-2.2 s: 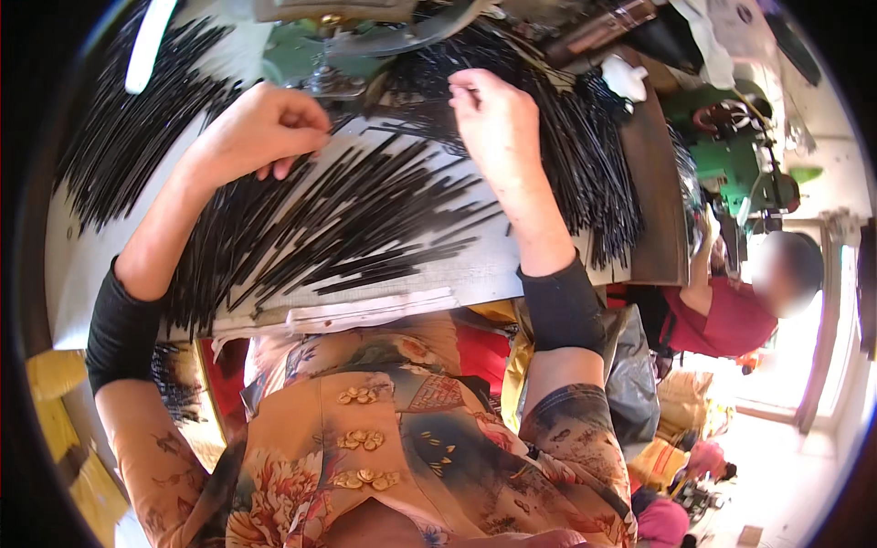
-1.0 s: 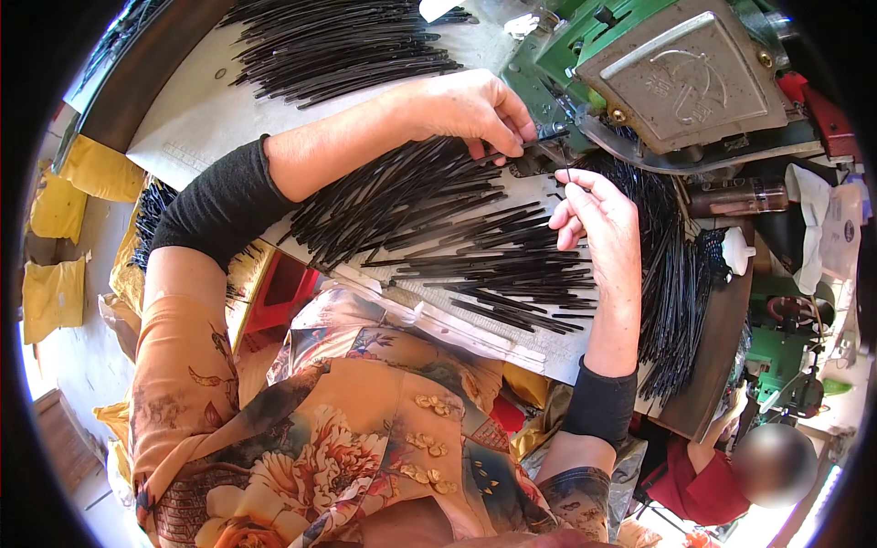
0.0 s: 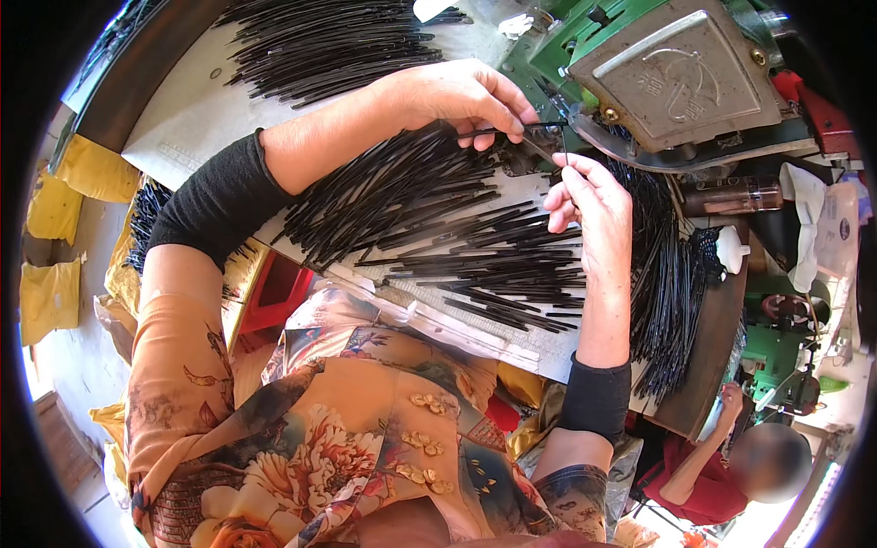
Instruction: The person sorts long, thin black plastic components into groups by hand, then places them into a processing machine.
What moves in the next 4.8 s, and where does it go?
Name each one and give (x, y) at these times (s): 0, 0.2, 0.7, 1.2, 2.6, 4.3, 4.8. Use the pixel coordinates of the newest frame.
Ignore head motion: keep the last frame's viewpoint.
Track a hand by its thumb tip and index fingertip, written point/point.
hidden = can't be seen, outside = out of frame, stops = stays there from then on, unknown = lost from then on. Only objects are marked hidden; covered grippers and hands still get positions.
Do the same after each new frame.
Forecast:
black umbrella rib piece: (513, 129) (510, 128) (509, 129) (566, 177) (541, 239) (551, 238) (553, 240)
long black umbrella rib: hidden hidden hidden hidden (464, 137) (494, 148) (492, 150)
left hand: (519, 133)/(531, 127) (519, 132)/(530, 129) (526, 139)/(532, 137) (519, 200)/(527, 181) (505, 130)/(522, 107) (541, 138)/(555, 121) (539, 136)/(554, 121)

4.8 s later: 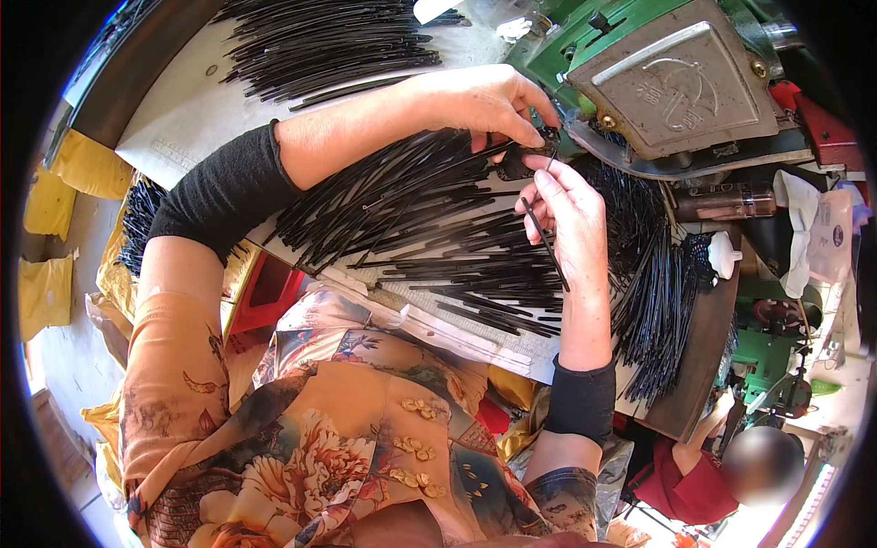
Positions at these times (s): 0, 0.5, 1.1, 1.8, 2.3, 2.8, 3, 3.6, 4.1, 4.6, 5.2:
black umbrella rib piece: (545, 244) (549, 244) (525, 210) (549, 188) (563, 185) hidden hidden hidden hidden hidden hidden
long black umbrella rib: (486, 153) (486, 152) (483, 166) (496, 161) (500, 161) (559, 134) (562, 136) (564, 138) (547, 162) (540, 189) (518, 220)
left hand: (534, 140)/(549, 125) (540, 139)/(543, 125) (542, 163)/(529, 157) (536, 176)/(528, 165) (544, 174)/(532, 169) (539, 116)/(525, 127) (544, 116)/(528, 129) (542, 119)/(529, 128) (531, 151)/(511, 156) (489, 133)/(479, 115) (532, 136)/(534, 124)
right hand: (544, 175)/(527, 164) (545, 174)/(528, 164) (514, 198)/(497, 193) (557, 181)/(548, 164) (573, 177)/(557, 159) (608, 170)/(597, 160) (609, 168)/(598, 159) (604, 168)/(593, 158) (554, 178)/(562, 163) (541, 196)/(539, 179) (522, 209)/(519, 190)

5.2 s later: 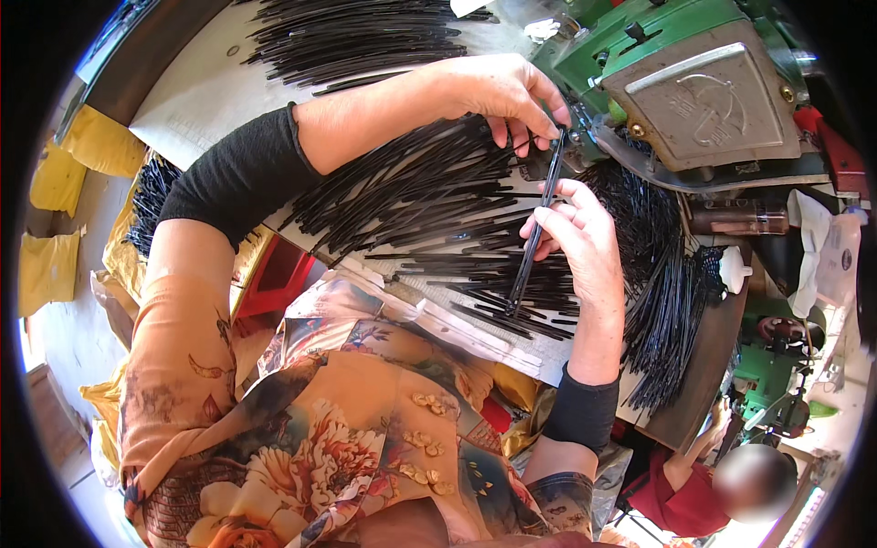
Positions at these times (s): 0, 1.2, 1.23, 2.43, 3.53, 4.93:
long black umbrella rib: (539, 222) (540, 228) (540, 229) (542, 231) (606, 250) hidden
thin black wire rod: hidden (525, 154) (525, 154) (520, 177) hidden hidden
left hand: (558, 138)/(560, 127) (580, 143)/(557, 149) (580, 143)/(557, 149) (579, 140)/(567, 152) (572, 175)/(543, 176) (538, 172)/(536, 167)
right hand: (543, 211)/(541, 192) (560, 190)/(550, 181) (562, 189)/(552, 180) (563, 173)/(556, 168) (608, 233)/(591, 215) (609, 210)/(611, 201)

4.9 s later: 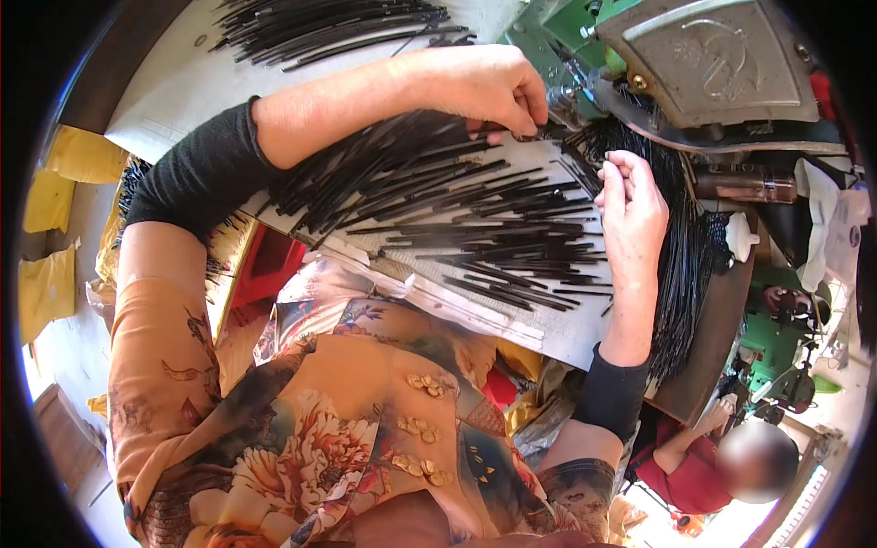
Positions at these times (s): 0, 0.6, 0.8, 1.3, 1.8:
black umbrella rib piece: (514, 132) (525, 114) (527, 112) (530, 107) (528, 88)
short thin black strut: (586, 171) (568, 131) (565, 131) (566, 128) (575, 150)
left hand: (530, 131)/(528, 126) (542, 115)/(542, 111) (544, 111)/(546, 109) (547, 110)/(550, 108) (550, 92)/(548, 92)
right hand: (609, 171)/(611, 161) (577, 141)/(580, 133) (572, 139)/(568, 133) (574, 132)/(569, 127) (579, 115)/(571, 110)

